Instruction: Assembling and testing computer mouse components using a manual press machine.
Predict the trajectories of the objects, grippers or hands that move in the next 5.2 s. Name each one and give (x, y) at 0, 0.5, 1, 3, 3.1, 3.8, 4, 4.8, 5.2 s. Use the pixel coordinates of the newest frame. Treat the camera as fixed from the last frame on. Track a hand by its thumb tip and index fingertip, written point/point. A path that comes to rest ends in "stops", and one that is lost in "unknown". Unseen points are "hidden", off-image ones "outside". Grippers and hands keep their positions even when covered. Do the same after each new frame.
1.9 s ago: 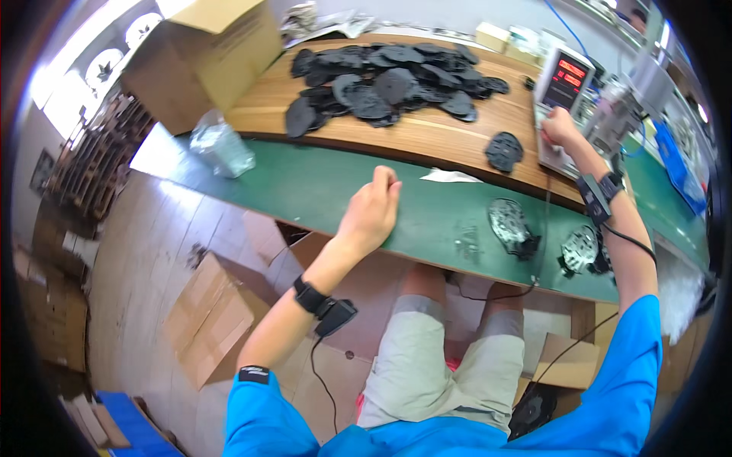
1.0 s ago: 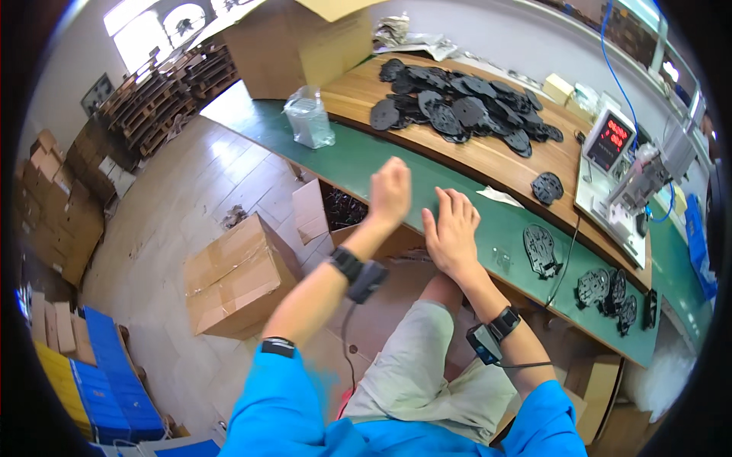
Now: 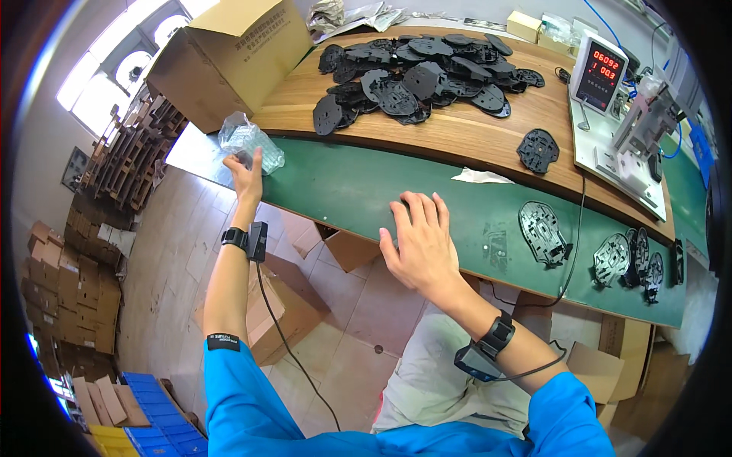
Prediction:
clear plastic bag of stacked blue-white sheets: (252, 144) (247, 163) (260, 182) (234, 140) stops
left hand: (258, 148)/(237, 157) (257, 172)/(223, 176) (275, 197)/(244, 192) (250, 148)/(224, 155) (250, 149)/(225, 158) (261, 183)/(247, 184) (259, 184)/(244, 181) (235, 159)/(234, 160) (252, 162)/(243, 160)

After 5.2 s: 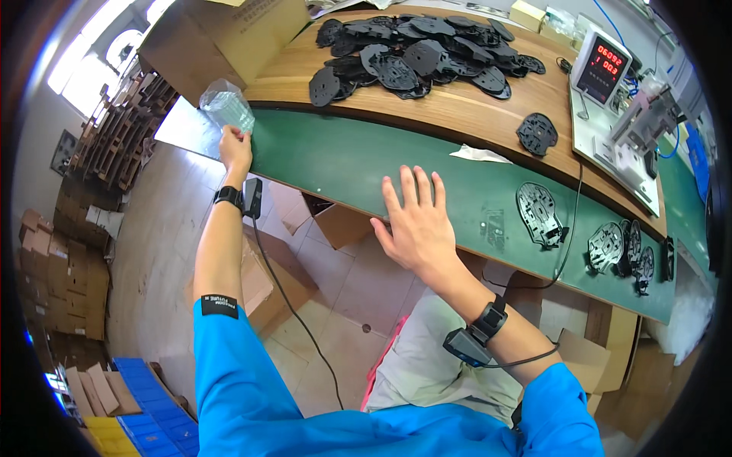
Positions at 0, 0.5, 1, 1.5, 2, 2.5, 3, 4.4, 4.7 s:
clear plastic bag of stacked blue-white sheets: (228, 109) (219, 112) (236, 106) (229, 114) (246, 100) (251, 123) (271, 314) (314, 443) (292, 437)
left hand: (246, 133)/(236, 132) (234, 134)/(203, 134) (243, 110)/(210, 111) (244, 114)/(212, 112) (250, 97)/(235, 101) (238, 103)/(245, 105) (156, 284)/(219, 200) outside/(179, 314) (135, 417)/(163, 297)
right hand: (378, 219)/(390, 181) (374, 220)/(387, 181) (375, 222)/(391, 182) (371, 224)/(389, 181) (371, 225)/(389, 181) (363, 217)/(385, 179) (329, 426)/(362, 258) (382, 426)/(363, 405) (370, 434)/(362, 418)

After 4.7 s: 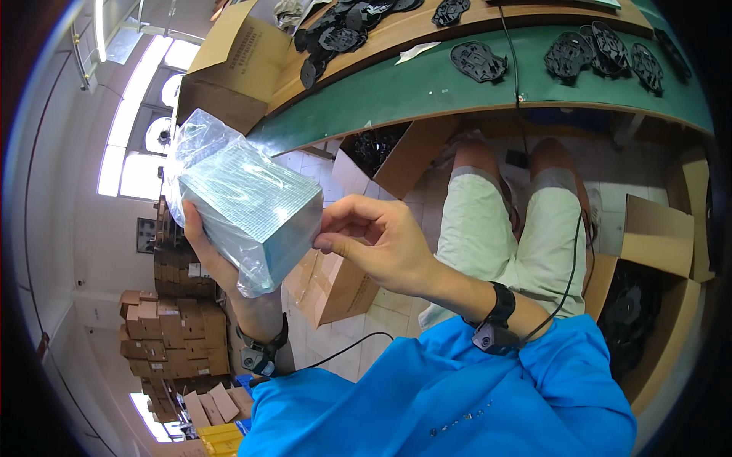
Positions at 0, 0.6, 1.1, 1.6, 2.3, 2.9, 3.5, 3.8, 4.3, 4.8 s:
clear plastic bag of stacked blue-white sheets: (244, 206) (246, 209) (248, 208) (254, 182) (272, 167) (280, 167) (273, 124) (277, 116) (278, 119) (275, 109)
left hand: (180, 212)/(207, 167) (192, 230)/(206, 187) (216, 243)/(216, 195) (202, 186)/(232, 154) (232, 164)/(263, 141) (260, 156)/(272, 140) (267, 119)/(263, 120) (278, 109)/(260, 126) (283, 112)/(262, 124) (343, 54)/(301, 44)
right hand: (321, 242)/(314, 226) (322, 240)/(314, 235) (325, 232)/(312, 236) (348, 217)/(345, 213) (344, 250)/(328, 238) (342, 227)/(338, 207) (366, 198)/(357, 180) (383, 187)/(374, 180) (379, 191)/(369, 189) (484, 142)/(475, 140)

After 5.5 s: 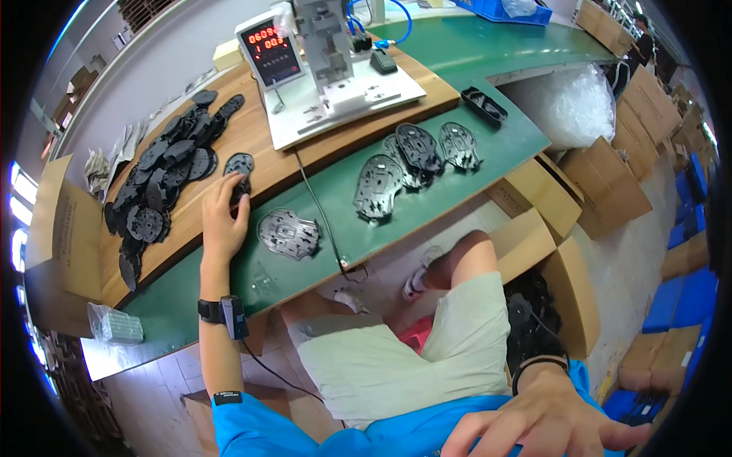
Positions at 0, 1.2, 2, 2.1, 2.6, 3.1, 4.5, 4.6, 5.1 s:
black plastic mouse base: (459, 146) (429, 176) (445, 77) (416, 49) (387, 46) (376, 46) (383, 40) (387, 47) (455, 143)
left hand: (243, 194)/(239, 177) (305, 200)/(322, 180) (369, 204)/(376, 179) (364, 207)/(370, 184) (359, 200)/(356, 188) (354, 197)/(353, 188) (358, 197)/(357, 188) (354, 198)/(352, 189) (359, 208)/(361, 195)
right hand: (584, 456)/outside (464, 213)/(464, 202) (456, 71)/(457, 64) (419, 32)/(423, 28) (383, 35)/(384, 30) (368, 67)/(388, 27) (381, 58)/(400, 17) (387, 63)/(404, 22) (444, 180)/(440, 152)

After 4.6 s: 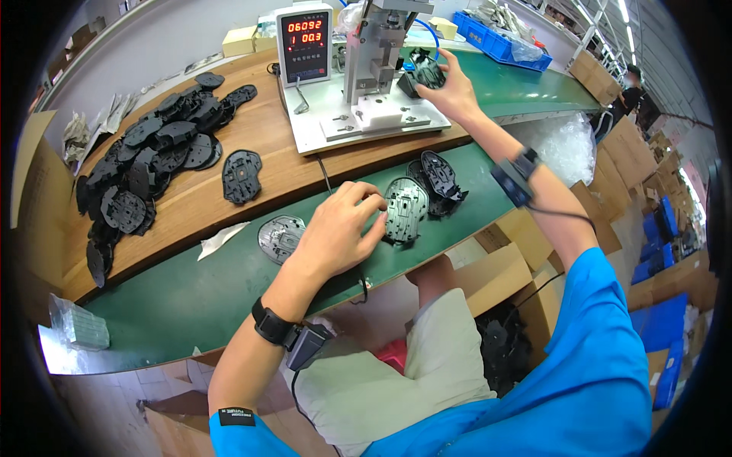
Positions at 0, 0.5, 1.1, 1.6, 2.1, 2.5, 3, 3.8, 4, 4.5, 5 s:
black plastic mouse base: (426, 72) (490, 179) stops
black plastic mouse base: (440, 176) (440, 176) (409, 208) (408, 146) (425, 60) (416, 68) (416, 64) (418, 68) (421, 70) (441, 88) (456, 104)
left hand: (381, 218)/(380, 208) (383, 229)/(386, 216) (373, 194)/(371, 167) (388, 212)/(392, 180) (375, 195)/(378, 183) (377, 195)/(379, 181) (378, 193)/(380, 185) (376, 192)/(380, 188) (373, 192)/(377, 188) (356, 194)/(360, 189) (372, 215)/(376, 198)
right hand: (419, 87)/(442, 50) (462, 211)/(462, 184) (464, 217)/(460, 211) (394, 162)/(402, 131) (408, 69)/(433, 64) (400, 76)/(427, 66) (400, 75)/(426, 61) (408, 82)/(428, 59) (415, 82)/(431, 57) (417, 81)/(427, 69) (468, 113)/(465, 107)

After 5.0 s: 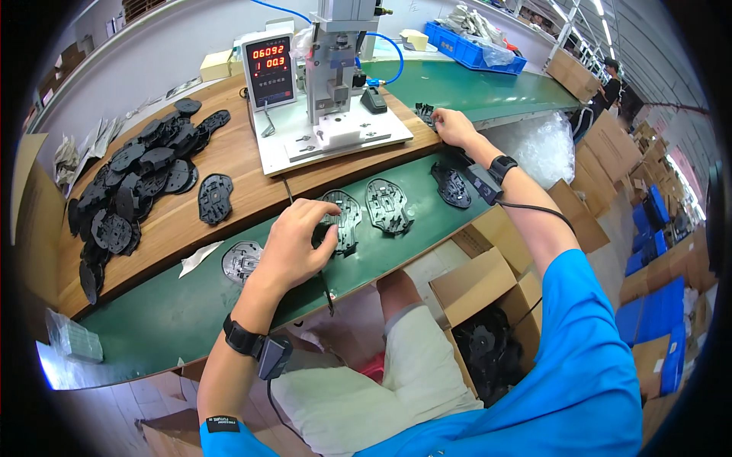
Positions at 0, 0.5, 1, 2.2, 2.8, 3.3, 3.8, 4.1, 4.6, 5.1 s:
black plastic mouse base: hidden hidden hidden (449, 190) (381, 95) (376, 100) (370, 98) (370, 93) (360, 87) (366, 87)
left hand: (335, 230)/(338, 213) (351, 258)/(350, 226) (348, 245)/(345, 225) (303, 204)/(303, 200) (214, 319)/(208, 317) (218, 320)/(211, 318) (220, 319)/(212, 319) (218, 321)/(211, 319) (211, 315)/(206, 309) (207, 314)/(206, 312)
right hand: (437, 123)/(435, 118) (441, 130)/(446, 121) (468, 159)/(471, 154) (450, 175)/(443, 167) (383, 84)/(390, 81) (368, 99)/(389, 85) (360, 116)/(387, 81) (360, 111)/(385, 79) (355, 107)/(381, 76) (366, 97)/(388, 75)

